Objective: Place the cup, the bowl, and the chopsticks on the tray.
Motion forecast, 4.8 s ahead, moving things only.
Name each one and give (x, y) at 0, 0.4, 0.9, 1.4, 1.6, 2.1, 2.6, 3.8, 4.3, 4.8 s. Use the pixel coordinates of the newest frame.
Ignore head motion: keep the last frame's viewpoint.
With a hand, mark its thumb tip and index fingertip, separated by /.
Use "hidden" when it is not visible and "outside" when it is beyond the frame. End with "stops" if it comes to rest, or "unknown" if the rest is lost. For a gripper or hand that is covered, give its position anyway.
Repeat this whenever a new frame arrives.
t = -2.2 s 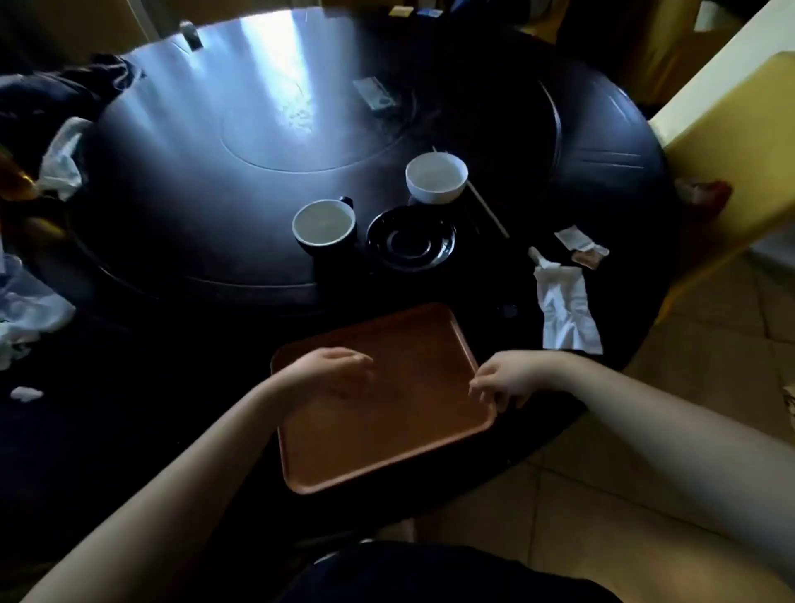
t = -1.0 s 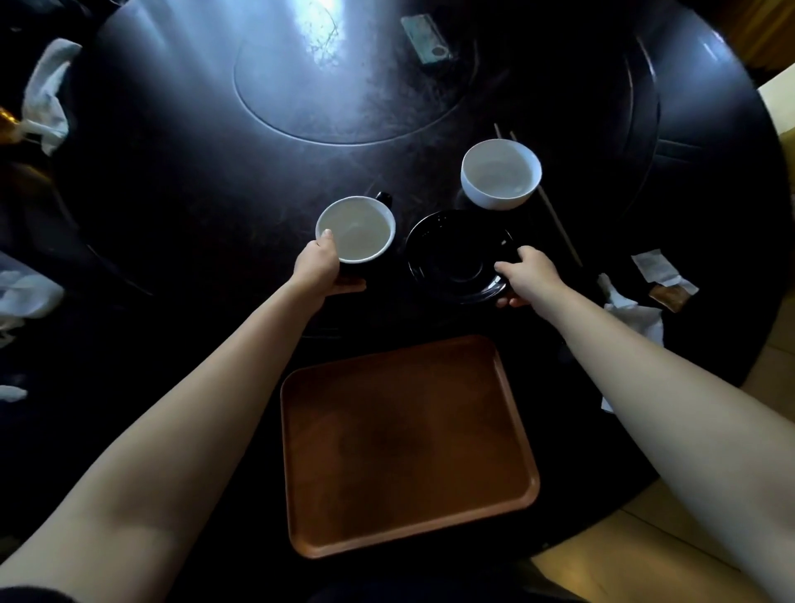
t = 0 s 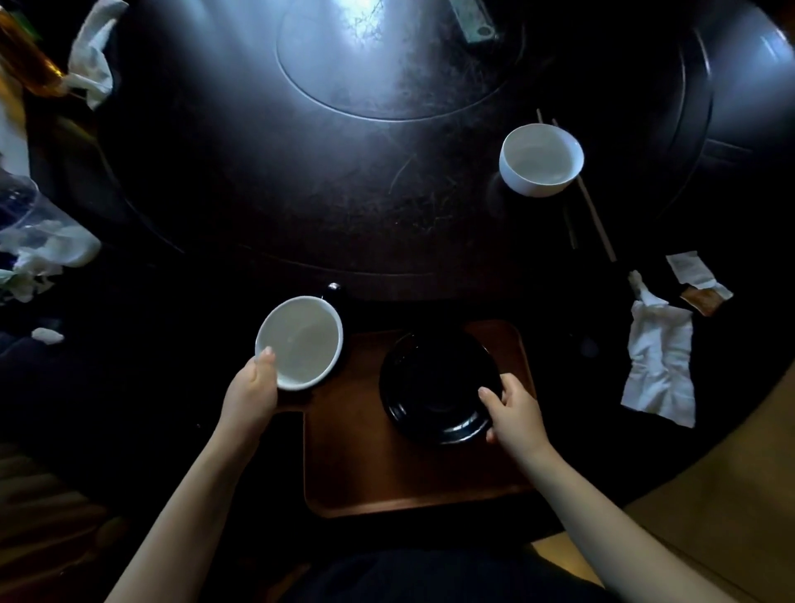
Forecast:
black cup with white interior: (299, 343) (315, 372) (344, 378) (355, 371) stops
black saucer: (440, 385) (402, 389) (363, 393) (381, 391) stops
white bowl: (542, 159) (542, 159) (542, 159) (542, 159) (542, 159) (542, 159) (541, 159) (466, 258) (459, 277) (482, 300)
pair of dark chopsticks: (580, 190) (580, 190) (580, 190) (580, 190) (580, 190) (580, 190) (575, 182) (517, 144) (547, 67) (455, 147)
left hand: (269, 346)/(296, 355) (285, 369)/(307, 384) (312, 365)/(326, 376) (331, 346)/(330, 350) (344, 306)/(339, 298) (519, 170)/(490, 181) (508, 177)/(508, 189) (419, 293)/(436, 294) (411, 316)/(429, 318) (425, 337)/(443, 342)
right hand: (482, 387)/(482, 394) (444, 391)/(442, 396) (407, 394)/(411, 400) (411, 384)/(416, 392) (446, 356)/(444, 363) (576, 205)/(603, 197) (577, 210)/(587, 193) (532, 186)/(528, 196) (518, 142)/(522, 183) (482, 209)/(495, 234)

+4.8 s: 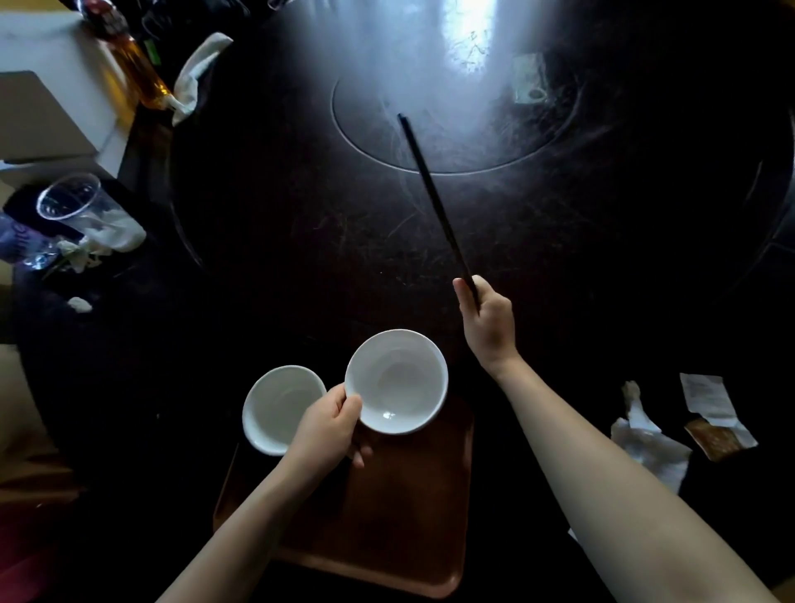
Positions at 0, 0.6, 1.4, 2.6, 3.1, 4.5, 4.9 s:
white bowl: (396, 382) (401, 463) (369, 487) (369, 487) (369, 487) (379, 495) (409, 452)
pair of dark chopsticks: (441, 214) (403, 275) (376, 381) (359, 412) (359, 403) (359, 403) hidden
left hand: (357, 397)/(372, 407) (373, 462)/(390, 455) (320, 459)/(342, 491) (278, 507)/(285, 518) (281, 506)/(288, 519) (288, 472)/(299, 477) (284, 477)/(288, 487)
right hand: (457, 280)/(467, 307) (445, 330)/(462, 348) (431, 408)/(448, 416) (414, 423)/(406, 400) (420, 416)/(415, 391) (436, 469)/(436, 490) (471, 442)/(464, 481)

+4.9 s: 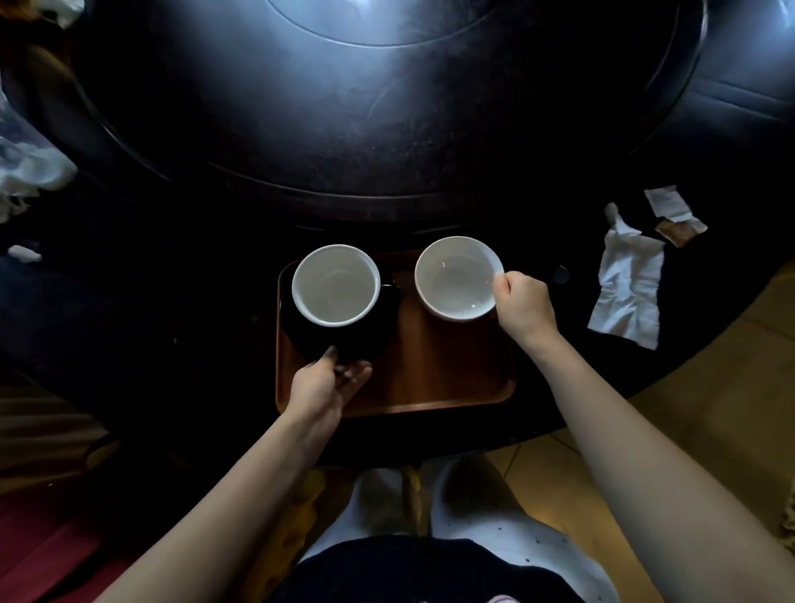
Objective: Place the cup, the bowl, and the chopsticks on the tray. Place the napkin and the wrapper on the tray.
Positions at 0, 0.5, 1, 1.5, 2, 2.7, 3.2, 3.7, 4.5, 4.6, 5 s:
large white napkin: (627, 287) (627, 287) (627, 287) (633, 295) (688, 246) (621, 256) (614, 266) (602, 284) (443, 398) (424, 391) (422, 383)
small crumpled white tissue: (617, 219) (617, 219) (617, 219) (624, 229) (681, 232) (614, 259) (604, 269) (593, 289) (441, 388) (422, 381) (416, 371)
white and brown wrapper: (674, 215) (674, 215) (674, 215) (674, 215) (674, 215) (662, 209) (681, 228) (663, 234) (478, 359) (463, 362) hidden
left hand: (336, 349)/(345, 353) (434, 366)/(446, 373) (590, 331)/(591, 323) (630, 224)/(620, 203) (681, 224)/(698, 218) (611, 245)/(617, 237) (598, 258)/(615, 244) (586, 273)/(595, 259) (430, 382)/(431, 373) (407, 377)/(406, 372) (398, 361)/(409, 370)
right hand: (500, 271)/(504, 300) (492, 263)/(493, 277) (622, 308)/(624, 275) (648, 299)/(646, 297) (722, 234)/(717, 224) (669, 210)/(684, 206) (683, 228)/(691, 231) (673, 234)/(687, 233) (481, 357)/(487, 357) (465, 360)/(469, 360) (447, 379)/(447, 349)

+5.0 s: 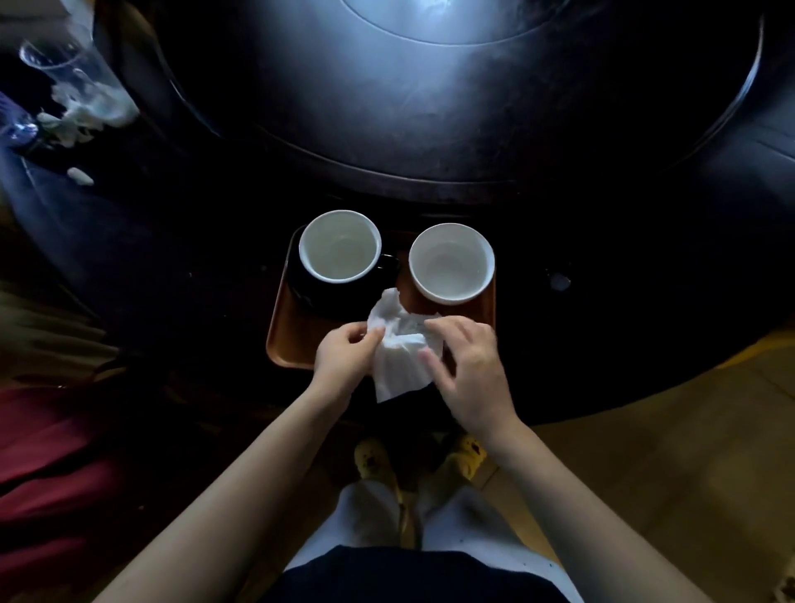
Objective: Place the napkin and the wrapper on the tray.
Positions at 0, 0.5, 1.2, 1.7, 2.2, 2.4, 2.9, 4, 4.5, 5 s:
large white napkin: (400, 348) (402, 325) stops
small crumpled white tissue: (397, 338) (358, 369) (446, 332) (505, 324) (582, 293) (619, 286) (623, 298) (572, 257) (560, 271) (557, 292)
left hand: (382, 324)/(391, 335) (350, 353)/(348, 346) (430, 319)/(433, 317) (505, 320)/(506, 309) (586, 285)/(585, 280) (618, 287)/(609, 274) (613, 281)/(610, 285) (557, 355)/(532, 322) stops
right hand: (422, 347)/(430, 322) (409, 335)/(408, 339) (454, 331)/(452, 326) (523, 317)/(516, 314) (600, 278)/(586, 280) (630, 259)/(621, 260) (643, 286)/(631, 287) (571, 272)/(560, 259) (559, 281)/(566, 250) (566, 287)/(556, 285)

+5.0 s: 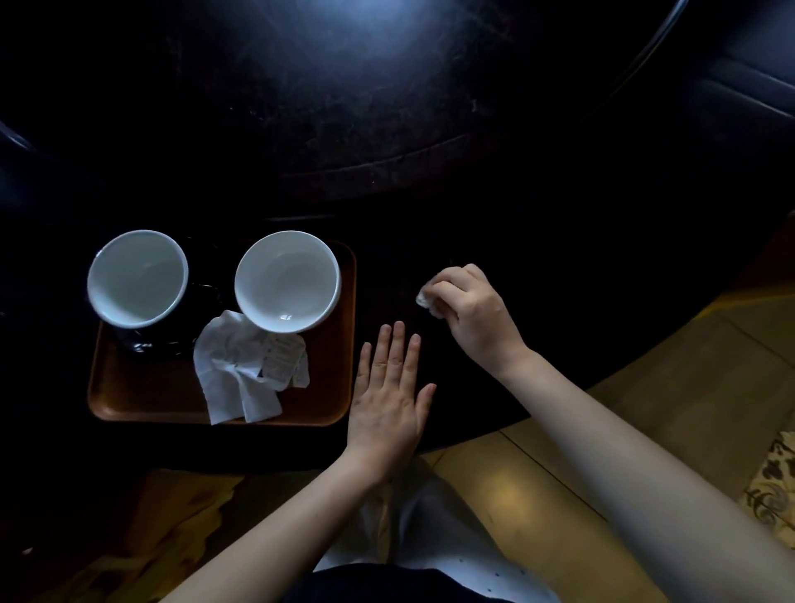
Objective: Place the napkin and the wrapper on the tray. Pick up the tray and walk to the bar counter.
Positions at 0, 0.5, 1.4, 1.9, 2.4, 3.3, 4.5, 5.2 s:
brown rectangular tray: (226, 334) (226, 334) (226, 334) (226, 334) (226, 334) (226, 334) (237, 333) (241, 327)
black cup with white interior: (138, 282) (138, 282) (138, 282) (138, 282) (138, 282) (138, 282) (140, 283) (162, 274)
black saucer: (158, 308) (158, 308) (158, 308) (158, 308) (158, 308) (158, 308) (173, 303) (187, 295)
large white napkin: (235, 368) (235, 368) (235, 368) (235, 368) (235, 368) (235, 368) (244, 365) (253, 363)
small crumpled white tissue: (429, 301) (466, 274) (435, 300) (460, 259) (445, 337) (316, 358) (328, 361) (337, 357)
white and brown wrapper: (284, 361) (284, 361) (284, 361) (284, 361) (284, 361) (284, 361) (294, 356) (301, 362)
left hand: (428, 379)/(409, 333) (427, 381)/(408, 334) (428, 381)/(408, 332) (428, 380)/(409, 333) (423, 380)/(415, 330) (90, 366)/(80, 340) (96, 304)/(103, 304) (101, 312)/(105, 299)
right hand: (438, 295)/(430, 291) (465, 265)/(460, 257) (446, 303)/(439, 295) (466, 261)/(462, 252) (455, 340)/(449, 325) (322, 379)/(330, 364) (347, 306)/(368, 312) (308, 309)/(317, 301)

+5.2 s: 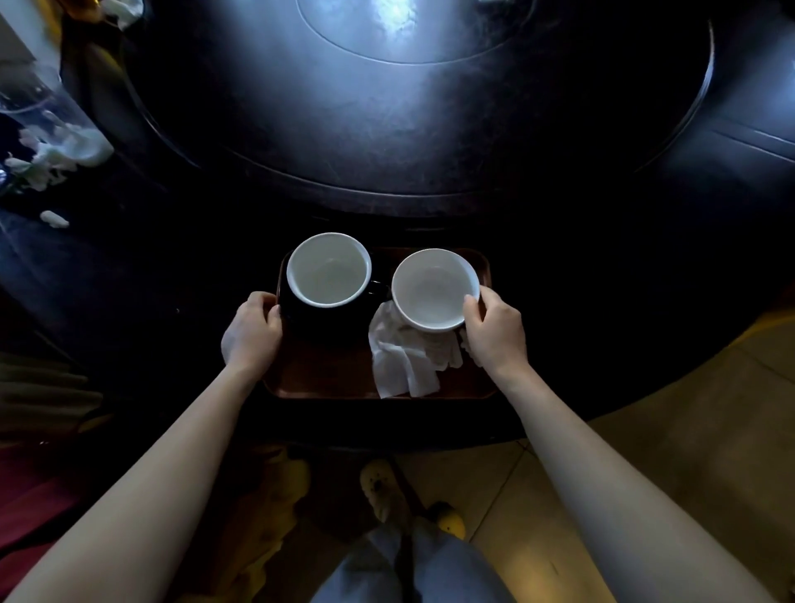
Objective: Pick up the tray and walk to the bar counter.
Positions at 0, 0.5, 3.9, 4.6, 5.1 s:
large white napkin: (401, 352) (400, 353) outside hidden hidden
white and brown wrapper: (445, 349) (442, 351) outside hidden hidden
right hand: (470, 294)/(466, 293) (481, 291)/(504, 295) unknown

